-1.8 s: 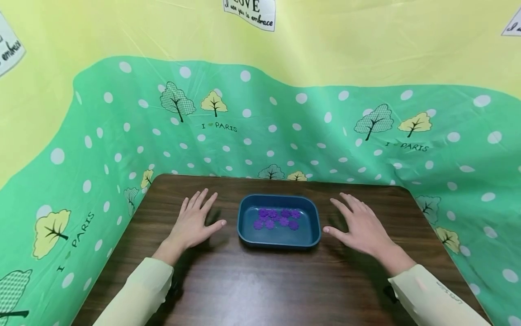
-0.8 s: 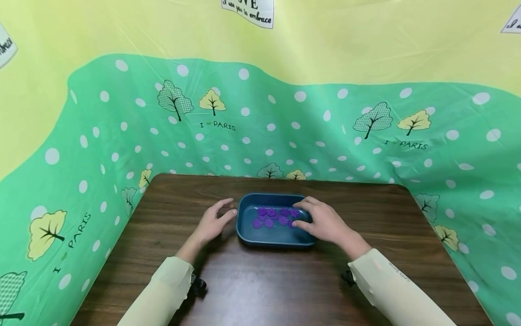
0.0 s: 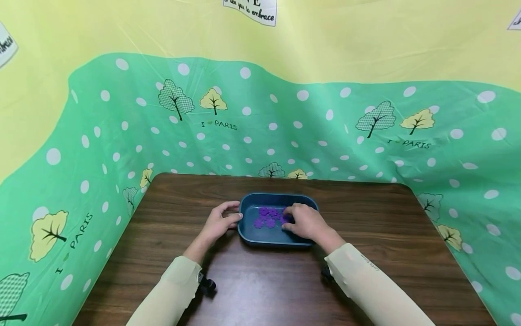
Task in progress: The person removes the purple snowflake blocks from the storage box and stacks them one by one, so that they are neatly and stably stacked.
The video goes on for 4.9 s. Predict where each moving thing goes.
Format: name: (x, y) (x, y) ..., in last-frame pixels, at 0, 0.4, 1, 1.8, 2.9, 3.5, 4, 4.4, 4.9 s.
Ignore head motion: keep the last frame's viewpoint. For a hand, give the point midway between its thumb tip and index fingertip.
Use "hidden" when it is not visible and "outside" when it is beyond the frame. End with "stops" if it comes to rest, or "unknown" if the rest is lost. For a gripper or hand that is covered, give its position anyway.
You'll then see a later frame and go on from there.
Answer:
purple snowflake block: (284, 219) (284, 219) (284, 220) (283, 220) (287, 213) (301, 210) (318, 207) (327, 212) (334, 218)
right hand: (291, 222) (290, 222) (289, 222) (288, 223) (293, 215) (308, 211) (325, 209) (336, 214) (342, 221)

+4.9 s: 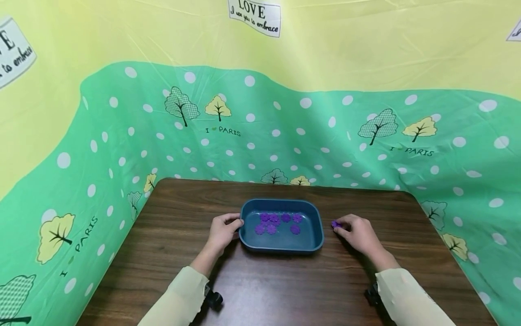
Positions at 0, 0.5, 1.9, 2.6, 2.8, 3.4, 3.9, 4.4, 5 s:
right hand: (345, 227) (346, 229) (338, 219) (312, 214) (305, 215) (297, 227) (300, 231) stops

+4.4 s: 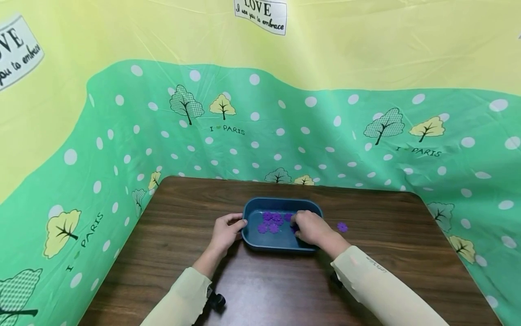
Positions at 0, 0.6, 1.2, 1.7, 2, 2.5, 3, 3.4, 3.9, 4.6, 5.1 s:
purple snowflake block: (296, 228) (295, 227) (294, 229) (293, 226) (293, 223) (296, 219) (308, 216) (318, 216) (332, 217) (342, 223) (342, 227)
right hand: (302, 232) (302, 231) (300, 232) (297, 227) (298, 226) (302, 222) (314, 219) (325, 217) (340, 219) (351, 225) (351, 228)

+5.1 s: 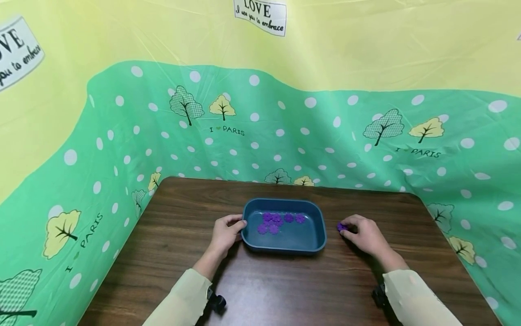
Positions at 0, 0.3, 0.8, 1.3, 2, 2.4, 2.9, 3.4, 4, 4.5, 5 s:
right hand: (351, 229) (351, 230) (350, 230) (351, 231) (351, 230) (348, 223) (335, 212) (316, 210) (298, 216) (294, 220) (292, 220)

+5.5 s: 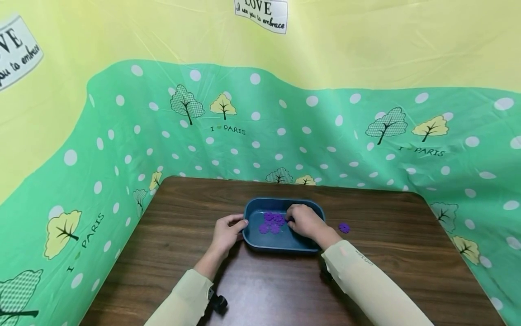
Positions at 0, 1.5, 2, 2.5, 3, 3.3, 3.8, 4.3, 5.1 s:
purple snowflake block: (290, 219) (290, 220) (291, 219) (293, 218) (303, 215) (311, 214) (331, 216) (343, 222) (344, 227)
right hand: (295, 223) (293, 223) (294, 222) (298, 220) (308, 216) (317, 215) (338, 216) (351, 224) (353, 228)

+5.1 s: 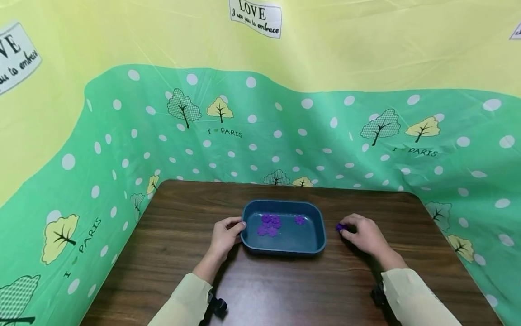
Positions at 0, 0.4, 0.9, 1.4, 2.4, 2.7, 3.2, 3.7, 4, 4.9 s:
right hand: (350, 229) (350, 229) (350, 229) (350, 227) (325, 210) (311, 211) (292, 217) (283, 221) stops

